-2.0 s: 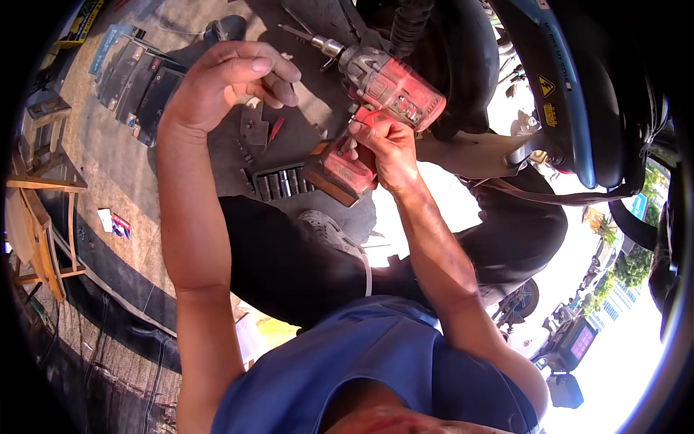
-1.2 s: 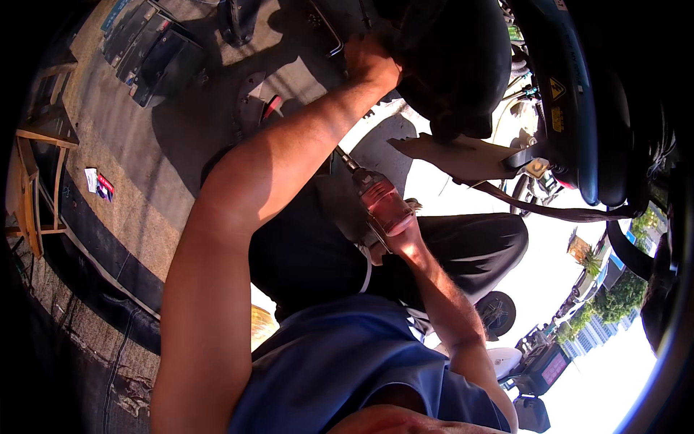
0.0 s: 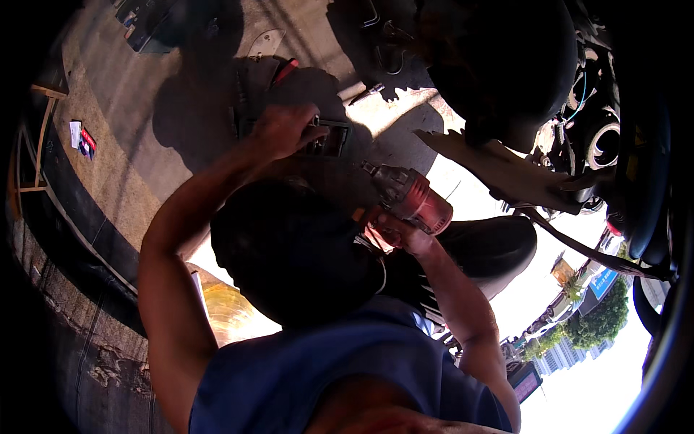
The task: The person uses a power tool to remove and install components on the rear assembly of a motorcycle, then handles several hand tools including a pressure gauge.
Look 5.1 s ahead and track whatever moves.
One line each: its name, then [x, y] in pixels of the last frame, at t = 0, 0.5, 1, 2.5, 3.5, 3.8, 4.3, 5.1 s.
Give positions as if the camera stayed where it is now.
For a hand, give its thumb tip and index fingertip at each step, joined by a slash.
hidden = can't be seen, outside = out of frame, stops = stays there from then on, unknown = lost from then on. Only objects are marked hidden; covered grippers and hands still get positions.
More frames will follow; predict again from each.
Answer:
red cordless impact wrench: [410, 201] [440, 227] [527, 181] [595, 102] [554, 106] [554, 109] [563, 104] [577, 107]
black socket set tray: [317, 138] [317, 132] [307, 159] hidden hidden hidden hidden hidden
left hand: [318, 145]/[315, 128] [307, 117]/[307, 103] [307, 165]/[310, 162] [604, 90]/[605, 87] [459, 28]/[457, 18] [474, 23]/[469, 19] [538, 59]/[538, 68] [533, 47]/[537, 59]
right hand: [379, 223]/[378, 207] [431, 249]/[429, 216] [531, 191]/[528, 172] [588, 118]/[591, 106] [551, 118]/[551, 102] [551, 124]/[550, 105] [559, 121]/[555, 114] [575, 116]/[569, 103]

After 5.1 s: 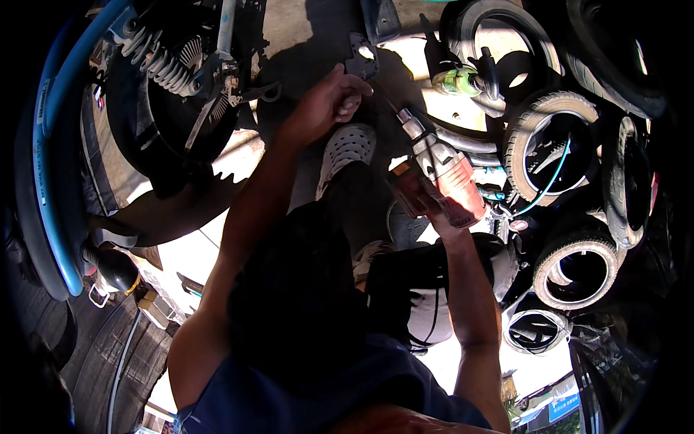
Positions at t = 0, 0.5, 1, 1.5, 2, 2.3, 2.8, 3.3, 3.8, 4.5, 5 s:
red cordless impact wrench: [445, 179] [456, 180] [456, 173] [424, 115] [413, 105] [407, 131] [407, 147] [411, 146] [414, 142] [414, 137] [405, 140]
gray metal footrest plate: [362, 56] [362, 56] [361, 41] [353, 56] [350, 57] [334, 84] [336, 92] [358, 97] [359, 97] [356, 93] [315, 78]
left hand: [347, 73]/[365, 91] [377, 68]/[367, 58] [376, 69]/[373, 67] [349, 68]/[342, 68] [338, 73]/[335, 71] [327, 100]/[326, 98] [331, 111]/[330, 107] [346, 112]/[346, 108] [351, 122]/[350, 110] [348, 121]/[342, 103] [298, 85]/[304, 67]
right hand: [421, 193]/[426, 170] [428, 190]/[423, 178] [424, 187]/[426, 181] [401, 133]/[405, 128] [389, 120]/[392, 112] [392, 158]/[396, 148] [388, 174]/[393, 165] [393, 169]/[399, 164] [399, 168]/[400, 157] [402, 162]/[398, 149] [380, 162]/[381, 153]

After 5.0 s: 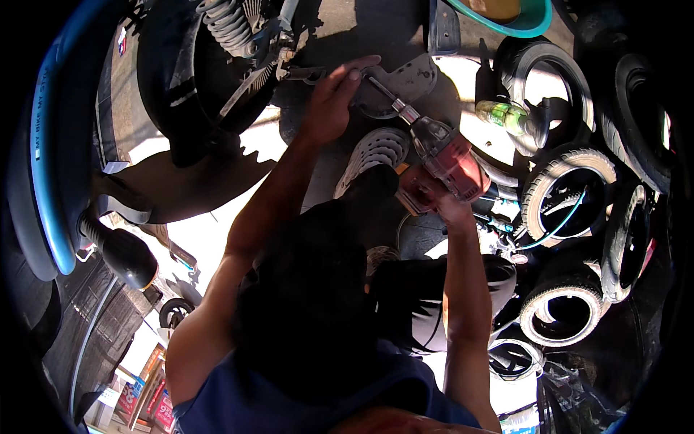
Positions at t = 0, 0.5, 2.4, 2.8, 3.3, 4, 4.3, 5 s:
red cordless impact wrench: [448, 161] [404, 116] [389, 84] [442, 88] [430, 152] [426, 145] [397, 147] [383, 113]
gray metal footrest plate: [403, 82] [330, 35] [310, 30] [309, 36] stops
left hand: [362, 78]/[371, 61] [298, 65]/[311, 54] [288, 56]/[301, 54] [312, 88]/[325, 82] [300, 84]/[319, 79] [299, 78]/[315, 84] [293, 66]/[305, 69] [274, 63]/[281, 57]
right hand: [419, 176]/[422, 167] [371, 140]/[374, 137] [362, 110]/[354, 90] [413, 115]/[414, 105] [402, 178]/[405, 159] [399, 172]/[400, 156] [376, 158]/[376, 136] [354, 133]/[355, 132]

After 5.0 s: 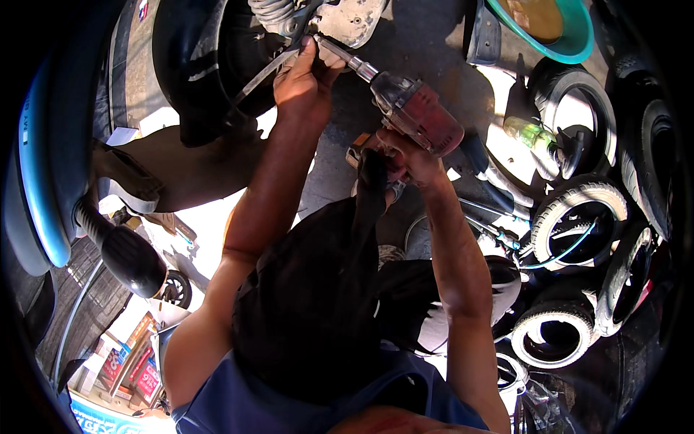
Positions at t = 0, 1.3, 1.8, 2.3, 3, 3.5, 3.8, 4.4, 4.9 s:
red cordless impact wrench: [416, 114] [423, 103] [422, 104] [433, 93] [428, 93] [426, 85] [426, 92] [431, 83] [437, 71]
left hand: [307, 43]/[315, 38] [306, 46]/[294, 50] [306, 47]/[291, 52] [305, 49]/[292, 55] [306, 46]/[293, 54] [306, 45]/[292, 53] [304, 44]/[289, 45] [320, 33]/[302, 33] [318, 32]/[303, 34]
right hand: [383, 131]/[384, 129] [416, 118]/[417, 77] [389, 125]/[386, 99] [401, 120]/[408, 115] [396, 122]/[389, 104] [394, 116]/[392, 100] [396, 120]/[395, 93] [394, 110]/[392, 85] [410, 104]/[399, 94]

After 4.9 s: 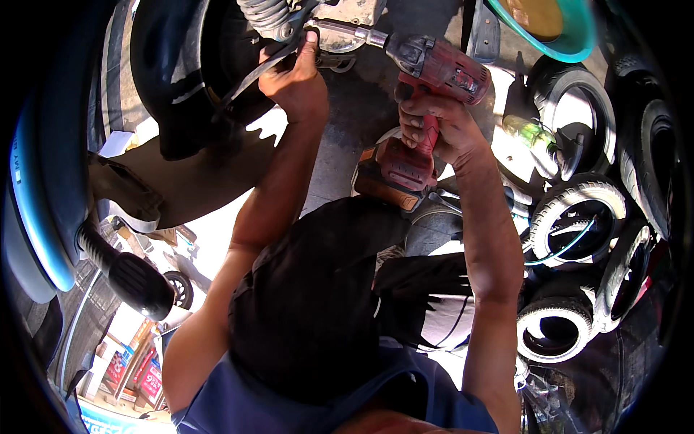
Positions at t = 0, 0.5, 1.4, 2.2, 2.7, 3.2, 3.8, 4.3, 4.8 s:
red cordless impact wrench: [436, 74] [430, 79] [319, 194] [255, 150] [223, 133] [189, 97] [181, 90] [137, 77] [147, 76]
black socket set tray: hidden hidden [171, 111] [189, 88] [186, 87] [146, 79] stops
left hand: [313, 34]/[298, 36] [311, 35]/[298, 33] [171, 191]/[172, 188] [206, 57]/[207, 44] [220, 67]/[225, 55] [197, 23]/[202, 14] [206, 9]/[214, 4] outside outside/[137, 2]
right hand: [409, 108]/[398, 97] [395, 110]/[392, 94] [332, 227]/[320, 183] [250, 165]/[262, 152] [217, 144]/[233, 141] [181, 111]/[196, 97] [169, 106]/[182, 90] [124, 86]/[136, 83] [135, 82]/[154, 63]

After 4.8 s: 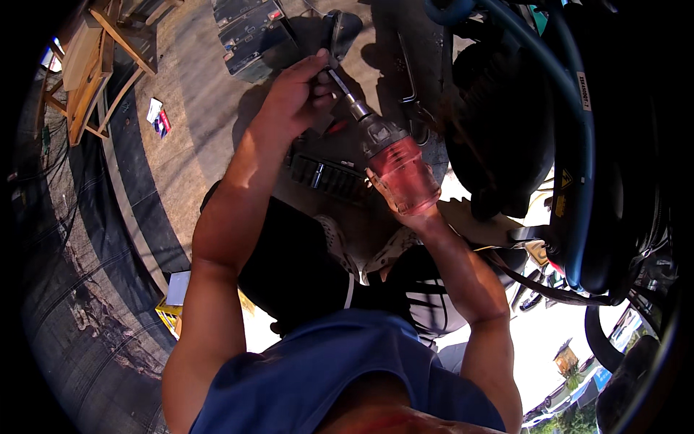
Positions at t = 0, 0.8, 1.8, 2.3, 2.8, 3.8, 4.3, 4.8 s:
red cordless impact wrench: [398, 166] [272, 163] [151, 99] [158, 86] [254, 61] [300, 74] [316, 86] [322, 94]
gray metal footrest plate: [317, 117] [317, 117] [326, 107] [355, 112] [387, 65] [414, 51] [417, 69] [407, 81]
left hand: [324, 54]/[329, 68] [270, 44]/[298, 42] [148, 103]/[163, 72] [159, 93]/[173, 67] [261, 71]/[280, 64] [309, 95]/[317, 89] [322, 104]/[329, 105] [330, 110]/[336, 107]
right hand: [384, 173]/[382, 153] [303, 179]/[297, 137] [328, 113]/[339, 118] [331, 126]/[349, 122] [414, 93]/[423, 79] [433, 90]/[441, 77] [424, 102]/[435, 90] [419, 111]/[429, 104]

